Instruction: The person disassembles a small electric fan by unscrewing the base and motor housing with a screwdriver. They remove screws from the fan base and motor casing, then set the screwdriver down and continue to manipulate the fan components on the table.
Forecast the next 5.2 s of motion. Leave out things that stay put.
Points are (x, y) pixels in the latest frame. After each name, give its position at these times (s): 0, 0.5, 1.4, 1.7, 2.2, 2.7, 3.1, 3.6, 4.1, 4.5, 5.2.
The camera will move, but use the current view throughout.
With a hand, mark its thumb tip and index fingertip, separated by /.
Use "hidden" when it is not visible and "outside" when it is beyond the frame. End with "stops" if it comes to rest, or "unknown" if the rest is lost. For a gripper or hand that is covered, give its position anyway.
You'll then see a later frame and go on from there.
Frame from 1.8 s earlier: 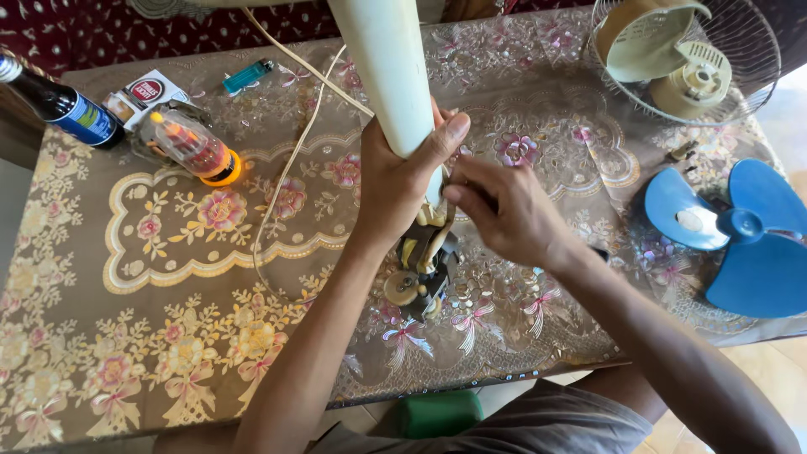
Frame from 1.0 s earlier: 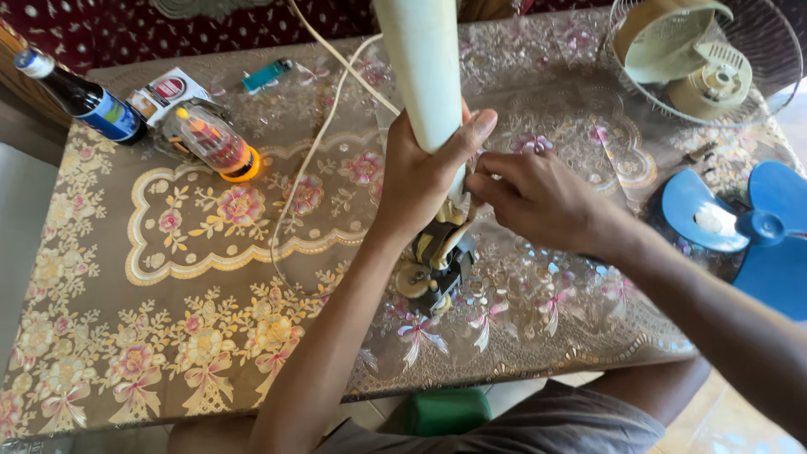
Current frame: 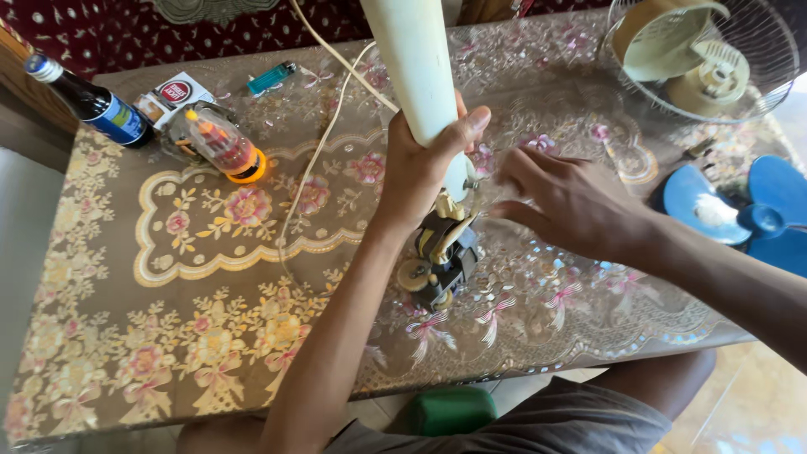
cream fan stand with black-bottomed base: (409, 44) (412, 31) (412, 18) (405, 10) (391, 15) (386, 22) (387, 24) (384, 22) (373, 15) (368, 16) (367, 12)
metal fan motor: (440, 262) (444, 258) (438, 269) (441, 268) (437, 273) (432, 274) stops
black-handled screwdriver: hidden (552, 205) (551, 210) (563, 206) (561, 214) (546, 212) (544, 222) (548, 215) (542, 222) stops
small metal screw: (470, 183) (474, 182) (469, 192) (471, 187) (465, 189) (459, 189) (459, 193) stops
left hand: (483, 116)/(469, 135) (485, 115)/(476, 126) (487, 120)/(475, 139) (480, 110)/(469, 131) (466, 110)/(456, 137) (461, 110)/(456, 133) (465, 116)/(459, 134) (463, 114)/(454, 131) (455, 115)/(449, 142) (454, 117)/(446, 138) (457, 117)/(443, 146)
right hand: (500, 214)/(514, 187) (568, 222)/(560, 199) (560, 221)/(537, 212) (576, 220)/(547, 195) (553, 235)/(530, 203) (557, 230)/(532, 193) (558, 221)/(538, 207) (566, 217)/(544, 188) (564, 238)/(539, 197) (555, 226)/(551, 205) (560, 239)/(548, 206)

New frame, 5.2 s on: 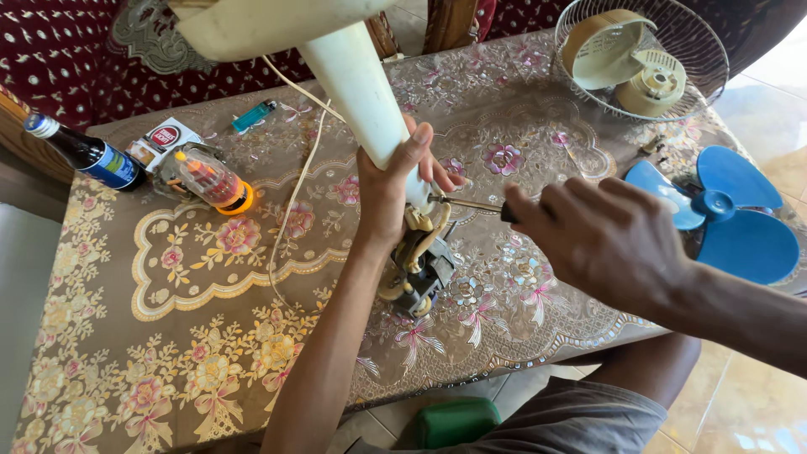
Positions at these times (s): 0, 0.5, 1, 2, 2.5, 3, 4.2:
cream fan stand with black-bottomed base: (340, 53) (344, 52) (346, 57) (347, 56) (355, 62) (352, 60) (337, 62)
black-handled screwdriver: (512, 212) (511, 227) (516, 225) (521, 210) (516, 222) (519, 236) (544, 230)
right hand: (529, 227)/(515, 199) (524, 251)/(494, 219) (528, 233)/(504, 207) (539, 226)/(503, 204) (519, 243)/(501, 219) (537, 219)/(508, 239) (544, 250)/(547, 206)

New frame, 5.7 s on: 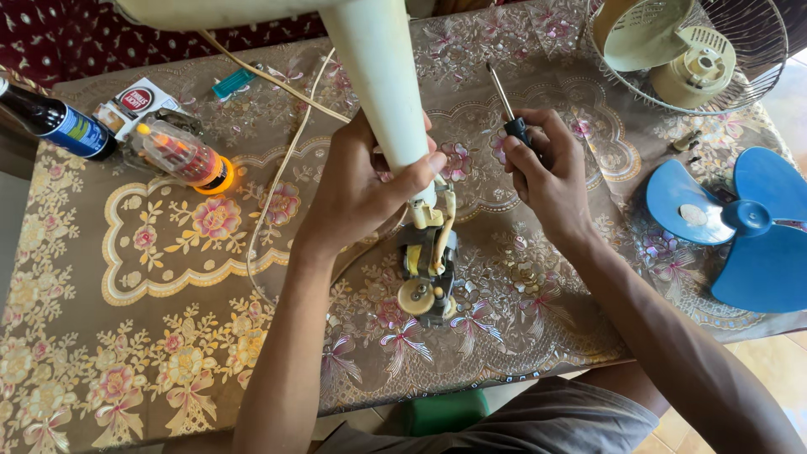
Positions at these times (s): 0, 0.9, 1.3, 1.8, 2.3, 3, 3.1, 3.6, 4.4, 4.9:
cream fan stand with black-bottomed base: (368, 35) (260, 68) (255, 71) (254, 68) (259, 70) (274, 71) (277, 65) (270, 59) stops
metal fan motor: (429, 274) (398, 302) (391, 302) (391, 304) (390, 303) (383, 316) (384, 313) stops
black-handled screwdriver: (517, 129) (496, 266) (497, 258) (502, 249) (503, 247) (508, 240) (508, 241) (505, 248) (503, 230) (507, 241)
small metal screw: (443, 182) (411, 223) (404, 224) (405, 221) (405, 222) (410, 231) (409, 230) (408, 231) (411, 227) (413, 227)
left hand: (440, 165)/(428, 133) (387, 147)/(379, 146) (381, 151)/(370, 144) (381, 154)/(372, 142) (382, 153)/(373, 142) (391, 161)/(382, 153) (393, 161)/(383, 152) (389, 160)/(377, 150) (392, 156)/(380, 150) (397, 159)/(385, 148)
right hand: (509, 142)/(507, 123) (503, 295)/(474, 250) (497, 286)/(461, 247) (513, 262)/(476, 242) (517, 259)/(476, 244) (502, 284)/(475, 217) (499, 281)/(468, 247) (509, 282)/(477, 225) (533, 265)/(487, 229) (507, 267)/(482, 252)

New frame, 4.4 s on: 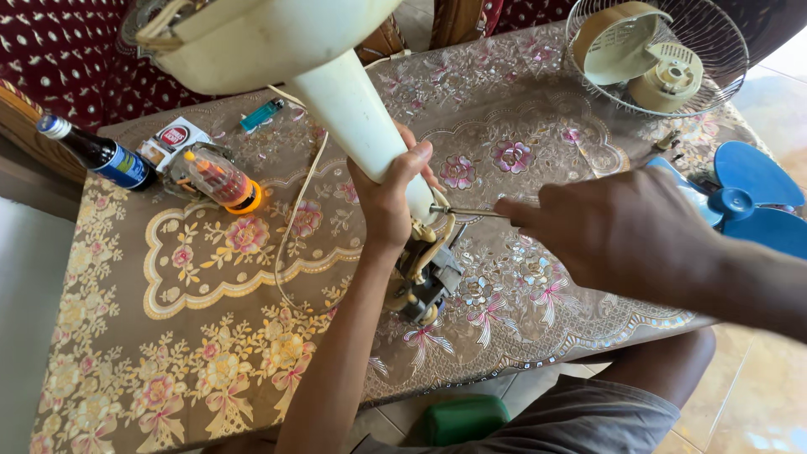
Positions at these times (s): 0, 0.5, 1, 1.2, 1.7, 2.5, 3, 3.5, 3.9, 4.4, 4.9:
cream fan stand with black-bottomed base: (322, 73) (324, 72) (328, 76) (321, 74) (318, 71) (279, 83) (204, 95) (252, 60) (334, 86) (295, 74) (318, 80)
metal fan motor: (426, 281) (425, 282) (429, 282) (428, 283) (424, 282) (405, 274) (371, 259) (420, 271) (455, 287) (445, 291) (453, 299)
left hand: (421, 146)/(409, 143) (425, 148)/(414, 142) (422, 148)/(413, 145) (419, 146)/(411, 145) (415, 143)/(407, 150) (348, 121)/(351, 133) (257, 117)/(276, 133) (335, 126)/(351, 139) (390, 137)/(394, 155) (383, 139)/(394, 156) (376, 133)/(379, 145)
right hand: (545, 232)/(503, 206) (523, 236)/(499, 230) (530, 246)/(515, 220) (538, 221)/(513, 216) (507, 222)/(524, 212) (471, 212)/(467, 177) (405, 251)/(401, 236) (584, 127)/(581, 129) (718, 119)/(714, 119) (448, 274)/(485, 183) (417, 284)/(433, 226)

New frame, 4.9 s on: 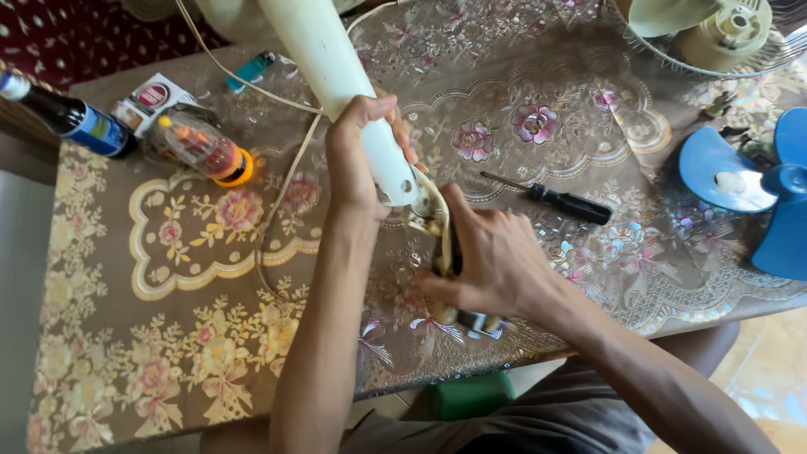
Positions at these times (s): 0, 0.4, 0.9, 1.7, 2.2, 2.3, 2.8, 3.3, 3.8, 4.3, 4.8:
cream fan stand with black-bottomed base: (309, 32) (359, 36) (319, 33) (309, 32) (348, 59) (355, 61) (338, 77) (324, 74) (312, 79) (318, 64) (365, 54)
metal fan motor: (469, 296) (515, 275) (498, 291) (508, 283) stops
left hand: (382, 101)/(385, 116) (423, 111)/(427, 116) (386, 115)/(383, 118) (371, 96)/(368, 86) (395, 99)/(389, 81) (400, 100)/(393, 82) (371, 101)/(370, 82) (359, 107)/(354, 56) (333, 89)/(346, 57) (383, 104)/(368, 72) (383, 124)/(387, 133)
right hand: (429, 282)/(448, 213) (457, 258)/(495, 209) (436, 286)/(464, 226) (467, 98)/(464, 94) (672, 94)/(667, 91) (683, 95)/(680, 88) (667, 99)/(676, 94) (670, 89)/(663, 82) (628, 98)/(623, 92) (614, 104)/(614, 102) (605, 115)/(607, 105)

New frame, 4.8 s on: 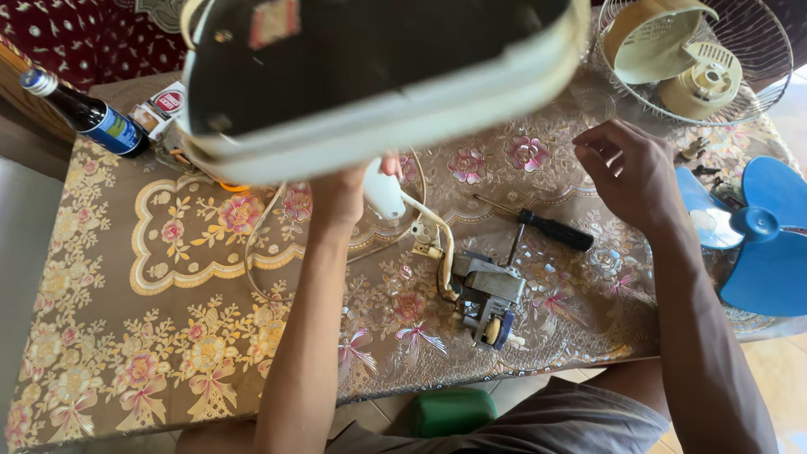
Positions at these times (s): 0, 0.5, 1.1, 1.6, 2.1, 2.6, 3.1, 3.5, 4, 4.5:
cream fan stand with black-bottomed base: (366, 82) (398, 103) (507, 184) (551, 171) (571, 182) (478, 104) (535, 140) (540, 185) (558, 187) (580, 209)
metal fan motor: (489, 296) (489, 296) (489, 296) (489, 296) (489, 296) (484, 259) hidden hidden hidden hidden
black-handled screwdriver: (532, 221) (532, 221) (667, 211) (572, 287) (524, 294) (514, 284) (574, 280) (523, 307) (521, 313) (527, 326)
left hand: (378, 145)/(381, 153) (397, 155)/(400, 157) (469, 200)/(454, 171) (463, 204)/(468, 165) (535, 136)/(503, 107) (273, 49)/(312, 10) (416, 165)/(376, 123) (466, 187)/(441, 150) (483, 242)/(450, 160) (526, 219)/(491, 193)
right hand: (580, 150)/(582, 141) (557, 192)/(563, 173) (667, 230)/(684, 213) (589, 317)/(590, 260) (554, 327)/(544, 282) (490, 306)/(514, 257) (554, 297)/(583, 253) (534, 328)/(534, 273) (530, 337)/(526, 283) (541, 352)/(534, 300)

